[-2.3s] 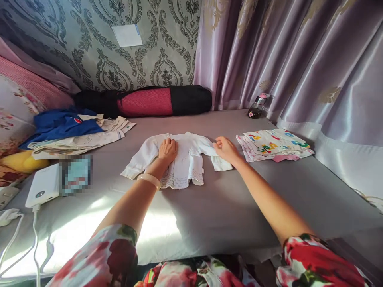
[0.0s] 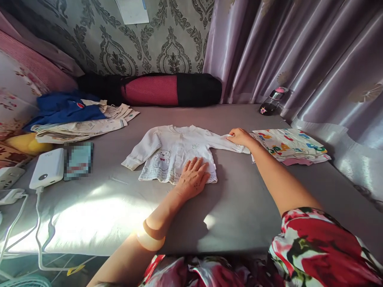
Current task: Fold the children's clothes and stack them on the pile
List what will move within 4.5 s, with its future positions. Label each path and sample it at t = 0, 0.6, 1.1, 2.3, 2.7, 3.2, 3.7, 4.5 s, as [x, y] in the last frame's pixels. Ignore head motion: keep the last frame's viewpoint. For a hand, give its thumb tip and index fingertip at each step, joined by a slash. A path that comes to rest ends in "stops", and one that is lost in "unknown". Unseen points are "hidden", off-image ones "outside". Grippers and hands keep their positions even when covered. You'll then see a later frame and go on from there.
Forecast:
left hand: [208, 175]/[208, 166] [212, 178]/[214, 170] [213, 179]/[216, 169] [180, 158]/[179, 155] [158, 151]/[157, 147] [136, 155]/[131, 155] [122, 143]/[119, 143] [120, 139]/[120, 135]
right hand: [228, 137]/[229, 136] [212, 132]/[210, 131] [207, 129]/[206, 129] [176, 125]/[174, 124] [169, 132]/[166, 132] [163, 134]/[163, 130] [160, 135]/[161, 128] [154, 138]/[158, 130]

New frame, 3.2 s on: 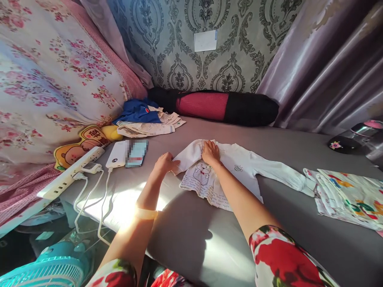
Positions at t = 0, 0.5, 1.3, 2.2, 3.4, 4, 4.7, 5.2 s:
left hand: [178, 162]/[174, 161] [170, 148]/[168, 147] [168, 144]/[168, 140] [191, 149]/[191, 147] [187, 178]/[186, 171] [203, 175]/[208, 172] [204, 172]/[203, 160] [203, 187]/[211, 178]
right hand: [204, 148]/[204, 143] [202, 147]/[203, 141] [196, 150]/[200, 142] [212, 146]/[210, 139] [256, 202]/[255, 196] [238, 187]/[230, 184] [228, 174]/[231, 163] [226, 196]/[223, 179]

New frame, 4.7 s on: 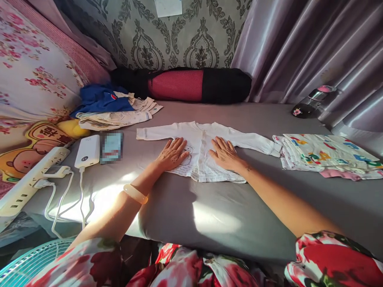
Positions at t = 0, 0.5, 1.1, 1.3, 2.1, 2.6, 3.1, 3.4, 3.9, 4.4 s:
left hand: [187, 153]/[186, 142] [188, 167]/[195, 158] [190, 180]/[196, 178] [194, 174]/[194, 176] [199, 174]/[196, 183] [184, 162]/[189, 161] [183, 166]/[191, 162] [191, 168]/[200, 162] [203, 179]/[208, 167] [207, 175]/[208, 169]
right hand: [210, 150]/[212, 141] [210, 170]/[206, 156] [208, 186]/[203, 178] [205, 176]/[206, 178] [201, 179]/[198, 180] [198, 187]/[193, 171] [194, 193]/[189, 176] [205, 179]/[199, 164] [219, 169]/[221, 156] [218, 169]/[221, 156]

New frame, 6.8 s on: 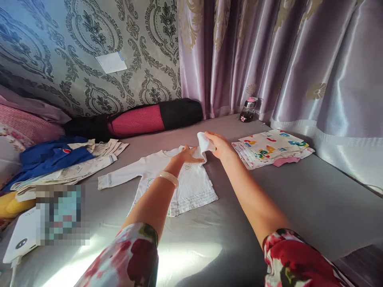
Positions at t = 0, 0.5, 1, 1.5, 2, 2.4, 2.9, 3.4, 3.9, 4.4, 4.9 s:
left hand: [204, 161]/[198, 148] [164, 157]/[164, 154] [156, 156]/[159, 156] [162, 162]/[165, 159] [162, 165]/[166, 162] [162, 165]/[166, 162] [162, 162]/[165, 159] [168, 163]/[169, 159] [163, 163]/[167, 160] [159, 166]/[163, 161] [158, 166]/[159, 159]
right hand: [204, 134]/[206, 133] [185, 138]/[187, 137] [164, 154]/[163, 160] [172, 160]/[169, 160] [177, 159]/[184, 151] [187, 155]/[192, 147] [178, 154]/[180, 147] unknown

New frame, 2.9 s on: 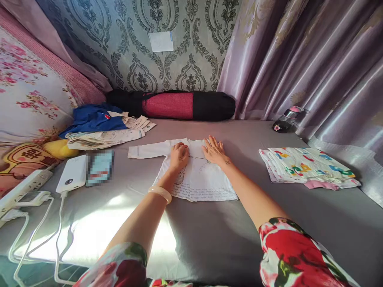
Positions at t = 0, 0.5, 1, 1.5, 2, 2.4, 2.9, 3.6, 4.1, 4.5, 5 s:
left hand: [187, 150]/[189, 148] [191, 152]/[192, 148] [186, 151]/[190, 148] [182, 152]/[186, 149] [180, 152]/[183, 145] [180, 149]/[180, 143] [177, 150]/[176, 141] [169, 149]/[166, 141] [140, 149]/[131, 147] unknown

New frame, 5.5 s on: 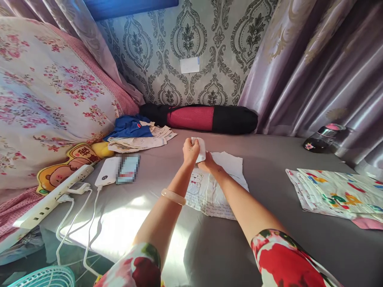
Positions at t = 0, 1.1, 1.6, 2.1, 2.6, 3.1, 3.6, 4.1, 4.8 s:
left hand: [196, 140]/[195, 145] [199, 158]/[202, 152] [207, 160]/[207, 154] [207, 159]/[206, 154] [208, 160]/[206, 154] [208, 159]/[204, 152] [207, 158]/[199, 154] [203, 157]/[196, 152] [203, 162]/[196, 154]
right hand: [199, 161]/[196, 150] [218, 158]/[214, 150] [211, 164]/[208, 156] [211, 164]/[210, 155] [214, 162]/[216, 156] [215, 161]/[220, 153] [217, 161]/[229, 158] [220, 160]/[233, 158] [223, 163]/[228, 160]

